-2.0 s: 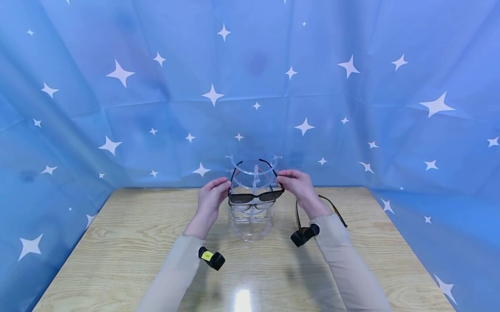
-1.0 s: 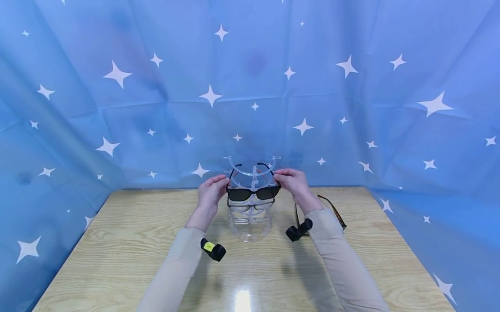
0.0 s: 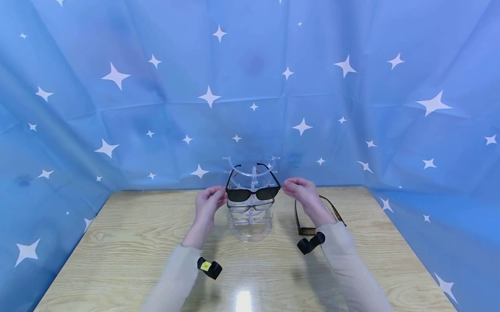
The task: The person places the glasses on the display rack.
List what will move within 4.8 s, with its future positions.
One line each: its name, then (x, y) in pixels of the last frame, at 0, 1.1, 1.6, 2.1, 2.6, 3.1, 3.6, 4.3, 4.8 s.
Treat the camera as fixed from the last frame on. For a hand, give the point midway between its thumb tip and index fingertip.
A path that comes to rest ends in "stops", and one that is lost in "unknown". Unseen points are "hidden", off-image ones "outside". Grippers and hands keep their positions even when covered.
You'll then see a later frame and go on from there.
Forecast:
brown tortoiseshell sunglasses: (312, 230) (312, 230) (312, 230) (312, 230) (312, 230) (312, 230) (312, 230) (321, 228) (323, 231)
left hand: (230, 190) (247, 216) (264, 222) (286, 226) (299, 227) (300, 225) (303, 224) (305, 223) (307, 225)
right hand: (291, 183) (308, 198) (319, 202) (330, 207) (343, 210) (350, 210) (349, 214) (347, 217) (348, 221)

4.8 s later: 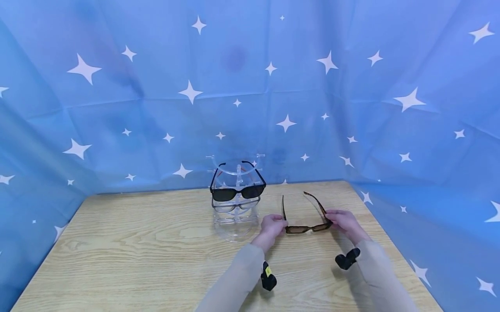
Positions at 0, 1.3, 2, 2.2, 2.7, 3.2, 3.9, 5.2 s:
brown tortoiseshell sunglasses: (309, 228) (319, 229) (321, 219) (319, 215) (310, 204) (296, 192) (265, 180) (240, 175)
left hand: (293, 221) (298, 215) (296, 203) (293, 199) (283, 187) (269, 176) (238, 166) (215, 166)
right hand: (332, 215) (348, 215) (351, 202) (349, 198) (339, 186) (326, 175) (295, 162) (271, 160)

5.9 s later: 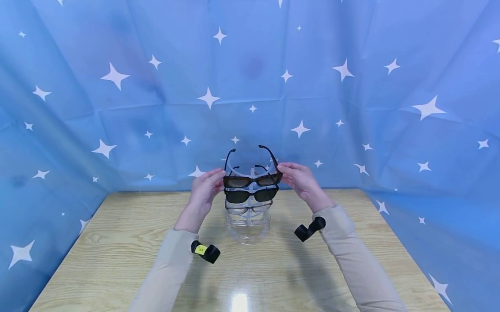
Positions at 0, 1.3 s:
left hand: (230, 171) (206, 186)
right hand: (284, 166) (305, 181)

